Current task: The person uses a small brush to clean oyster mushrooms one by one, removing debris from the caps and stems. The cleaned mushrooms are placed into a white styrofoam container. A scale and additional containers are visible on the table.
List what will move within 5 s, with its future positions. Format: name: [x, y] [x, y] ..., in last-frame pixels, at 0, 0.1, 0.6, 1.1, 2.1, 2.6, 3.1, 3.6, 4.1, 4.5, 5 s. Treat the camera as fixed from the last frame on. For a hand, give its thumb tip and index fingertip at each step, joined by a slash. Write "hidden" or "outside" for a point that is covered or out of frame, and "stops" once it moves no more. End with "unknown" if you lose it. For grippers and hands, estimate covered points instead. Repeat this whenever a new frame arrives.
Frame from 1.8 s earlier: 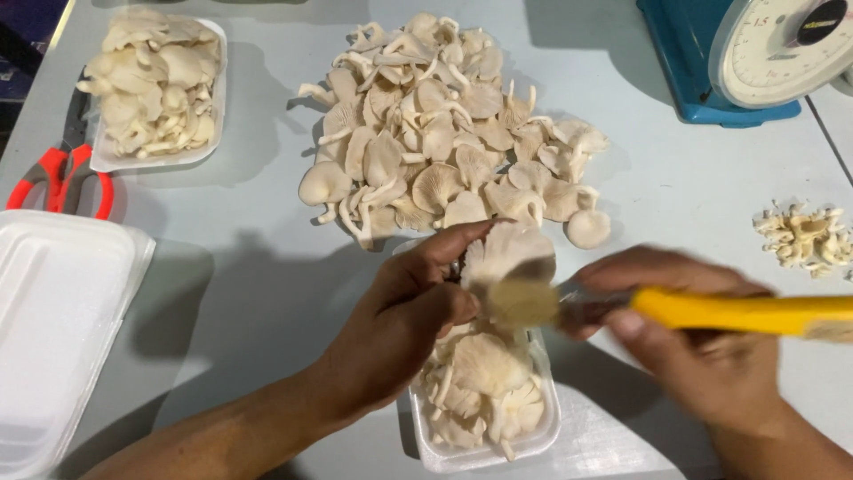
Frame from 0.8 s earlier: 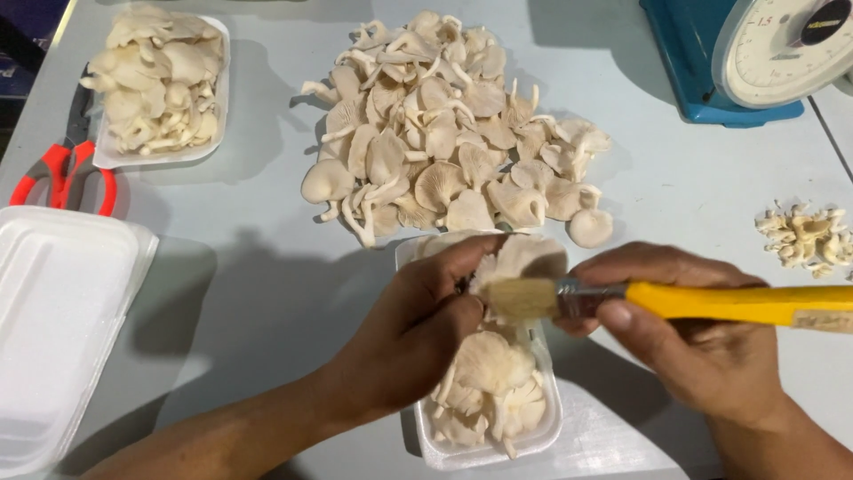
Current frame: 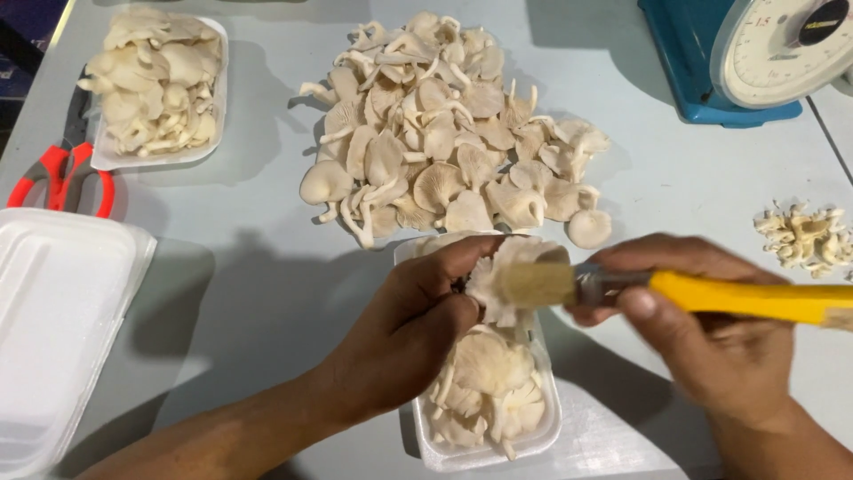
yellow-handled paintbrush: [713, 297] [741, 277] [761, 284] [741, 275] [712, 298] [760, 269] [691, 245] [744, 247] [741, 236] [711, 229] [675, 251]
pale oyster mushroom: [512, 276] [506, 276] [501, 258] [505, 268] [501, 250] [477, 217] [413, 214] [419, 244] [422, 230] [479, 189] [455, 176]
left hand: [469, 311]/[531, 285] [466, 306]/[526, 273] [460, 296]/[487, 224] [462, 295]/[491, 236] [465, 290]/[429, 312] [430, 262]/[436, 181] [381, 232]/[434, 211] [388, 247]/[426, 206] [385, 243]/[430, 209] [459, 216]/[483, 217] [401, 210]/[450, 127]
right hand: [631, 303]/[607, 265] [657, 280]/[631, 245] [687, 289]/[658, 259] [652, 279]/[634, 236] [614, 286]/[607, 255] [657, 238]/[655, 217] [569, 255]/[545, 222] [629, 247]/[614, 213] [623, 232]/[613, 195] [578, 227]/[573, 178] [545, 275]/[526, 250]

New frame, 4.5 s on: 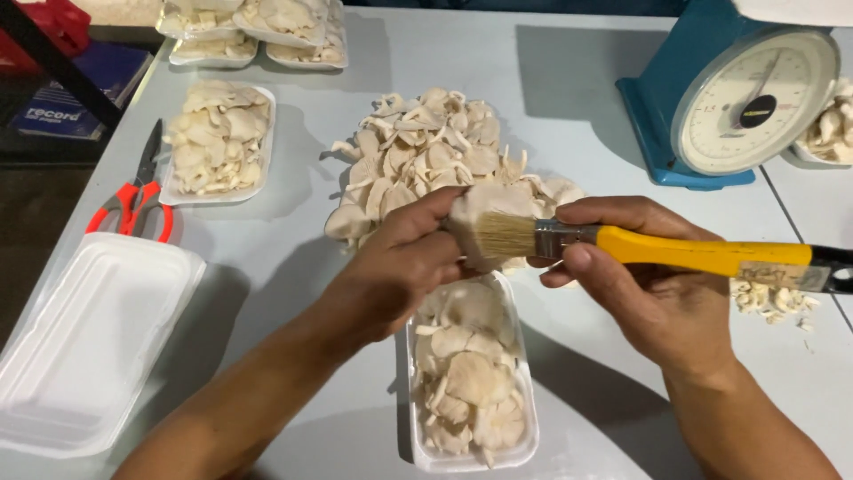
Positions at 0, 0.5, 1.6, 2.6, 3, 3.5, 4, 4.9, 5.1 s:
yellow-handled paintbrush: [669, 255] [642, 271] [671, 252] [678, 219] [737, 212] [717, 219] [676, 237] [659, 223] [674, 200]
pale oyster mushroom: [490, 220] [472, 209] [490, 237] [497, 238] [494, 231] [502, 242] [504, 233] [494, 223] [492, 221]
left hand: [474, 241]/[493, 242] [431, 232]/[468, 172] [450, 268]/[519, 208] [471, 255]/[525, 201] [459, 248]/[503, 189] [473, 267]/[525, 223] [468, 257]/[511, 209] [467, 249]/[511, 208] [466, 242]/[509, 198]
right hand: [568, 251]/[564, 214] [542, 288]/[527, 269] [586, 262]/[573, 223] [592, 214]/[585, 193] [649, 196]/[641, 173] [627, 219]/[618, 196] [589, 239]/[588, 204] [580, 226]/[576, 200] [597, 196]/[593, 183]

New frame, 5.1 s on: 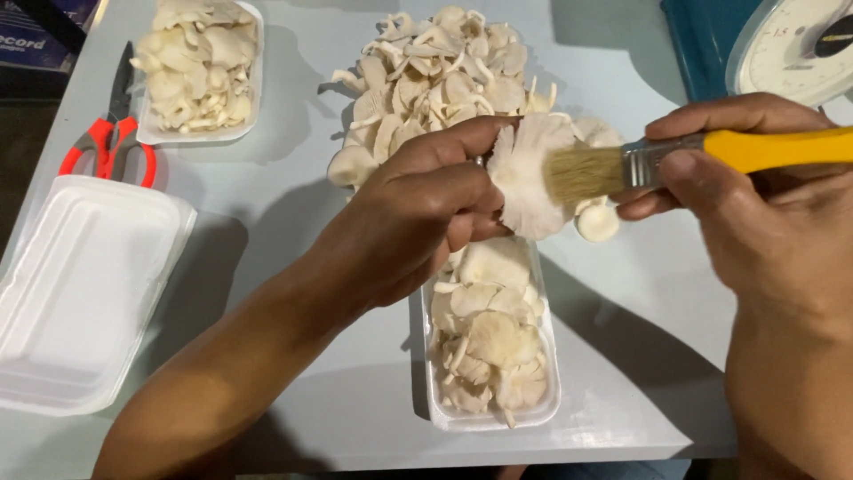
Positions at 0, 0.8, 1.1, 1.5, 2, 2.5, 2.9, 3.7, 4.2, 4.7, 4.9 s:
yellow-handled paintbrush: [773, 151] [743, 180] [824, 168] [748, 198] [821, 204] [737, 167] [720, 178] [763, 178] [719, 211] [698, 225] [687, 229]
pale oyster mushroom: [534, 176] [530, 206] [539, 215] [544, 219] [538, 220] [525, 214] [517, 214] [519, 206] [523, 216] [525, 226] [514, 240]
left hand: [505, 204]/[554, 146] [497, 231]/[552, 191] [505, 236]/[526, 178] [513, 238]/[544, 186] [501, 241]/[553, 191] [504, 223]/[543, 190] [492, 217]/[526, 187] [493, 210]/[490, 167] [499, 220]/[503, 179] [496, 236]/[525, 193] [486, 248]/[512, 209]
right hand: [666, 145]/[659, 127] [633, 195]/[621, 161] [696, 162]/[694, 137] [634, 213]/[622, 177] [690, 184]/[692, 165] [621, 179]/[618, 157] [614, 193]/[604, 169] [665, 182]/[656, 166] [636, 206]/[628, 188] [619, 222]/[609, 196] [607, 230]/[592, 209]

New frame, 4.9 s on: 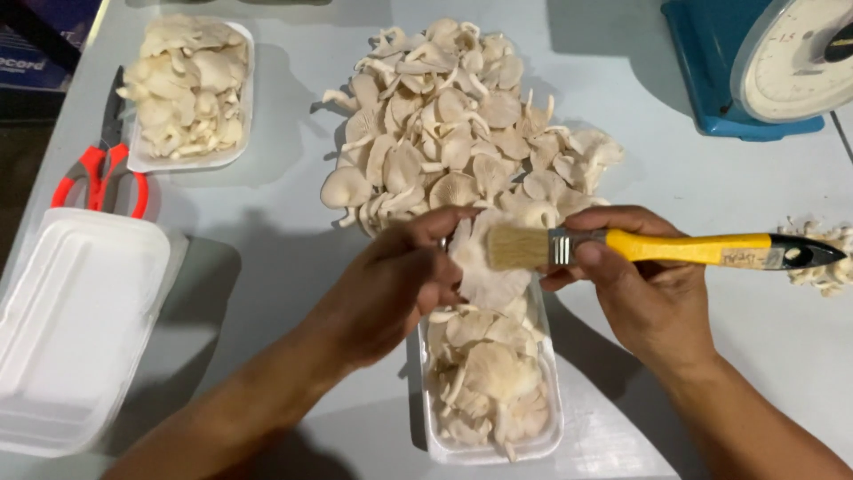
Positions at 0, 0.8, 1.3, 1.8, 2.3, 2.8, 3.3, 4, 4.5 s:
yellow-handled paintbrush: [664, 248] [650, 255] [674, 236] [647, 260] [647, 188] [649, 200] [631, 225] [645, 228] [641, 245]
pale oyster mushroom: [489, 260] [491, 271] [475, 251] [471, 248] [446, 214] [454, 217] [458, 218] [469, 227] [472, 223]
left hand: [457, 272]/[490, 227] [463, 275]/[510, 232] [441, 262]/[472, 210] [440, 258]/[489, 214] [416, 230]/[461, 179] [422, 232]/[458, 170] [428, 234]/[470, 178] [440, 248]/[491, 198] [441, 249]/[491, 200]
right hand: [583, 249]/[569, 226] [564, 255]/[551, 232] [599, 222]/[596, 205] [563, 251]/[561, 226] [550, 193]/[545, 164] [557, 196]/[554, 171] [541, 228]/[533, 202] [547, 232]/[539, 198] [536, 249]/[529, 215]

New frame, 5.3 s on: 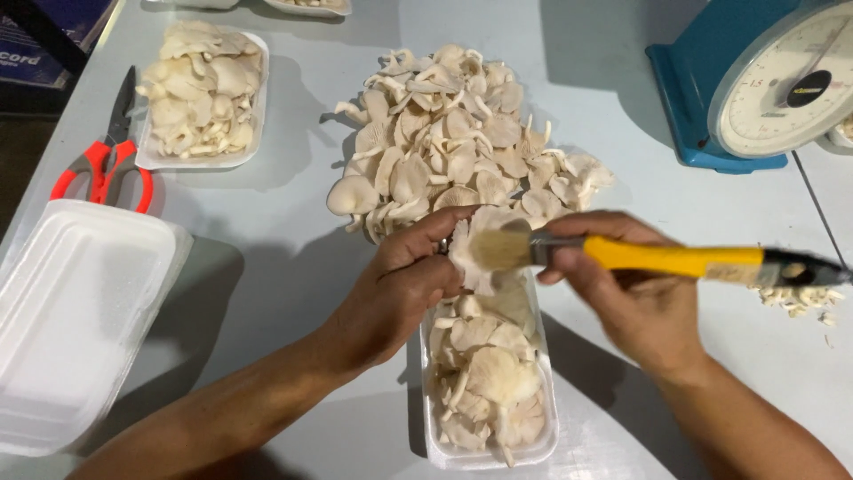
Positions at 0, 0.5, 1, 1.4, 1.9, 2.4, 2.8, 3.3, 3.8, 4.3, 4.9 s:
yellow-handled paintbrush: [653, 259] [694, 249] [687, 232] [639, 276] [695, 277] [650, 293] [640, 306] [669, 330] [652, 312] [651, 306] [728, 287]
pale oyster mushroom: [489, 248] [477, 239] [479, 238] [487, 243] [480, 237] [482, 233] [501, 242] [493, 245] [494, 251] [504, 260] [488, 248]
left hand: [460, 273]/[500, 220] [448, 265]/[462, 201] [444, 266]/[476, 204] [456, 282]/[491, 224] [445, 269]/[473, 227] [435, 246]/[465, 196] [445, 224]/[477, 197] [438, 214]/[483, 206] [441, 223]/[455, 205] [456, 225]/[514, 232] [444, 219]/[470, 195]
right hand: [560, 262]/[552, 233] [609, 247]/[600, 226] [595, 225]/[591, 204] [541, 278]/[531, 246] [605, 276]/[598, 249] [544, 297]/[532, 271] [533, 296]/[531, 260] [559, 321]/[550, 297] [544, 314]/[528, 290] [544, 299]/[537, 266] [610, 266]/[614, 251]

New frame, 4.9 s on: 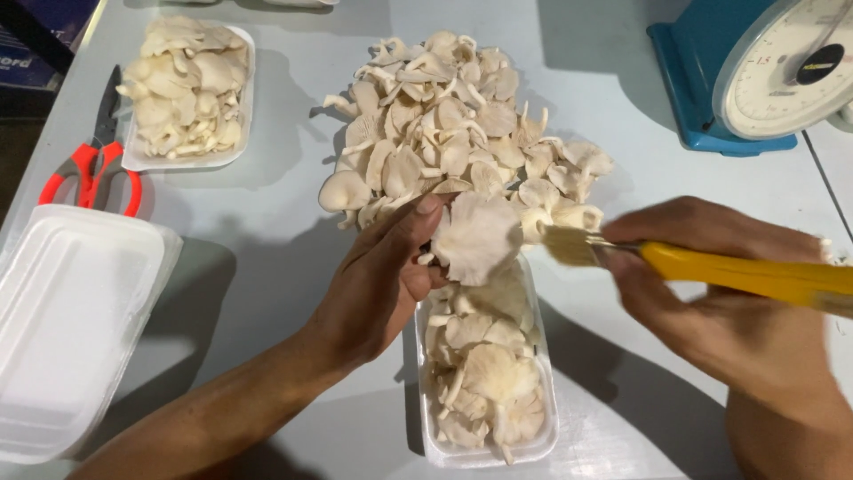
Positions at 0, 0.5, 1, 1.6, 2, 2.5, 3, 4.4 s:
yellow-handled paintbrush: [722, 271] [647, 308] [707, 316] [678, 303] [728, 325] [681, 319] [769, 287] [694, 279]
pale oyster mushroom: [477, 237] [492, 254] [484, 247] [486, 254] [492, 255] [492, 263] [493, 262] [490, 277]
left hand: [429, 209]/[459, 183] [442, 216]/[499, 212] [430, 215]/[469, 202] [439, 214]/[483, 204] [443, 222]/[473, 205] [446, 217]/[488, 214] [452, 232]/[492, 214] [467, 296]/[504, 238]
right hand: [601, 252]/[606, 236] [541, 299]/[531, 272] [584, 312]/[575, 287] [561, 290]/[553, 271] [609, 312]/[603, 291] [565, 312]/[541, 292] [649, 285]/[629, 253] [589, 293]/[575, 258]

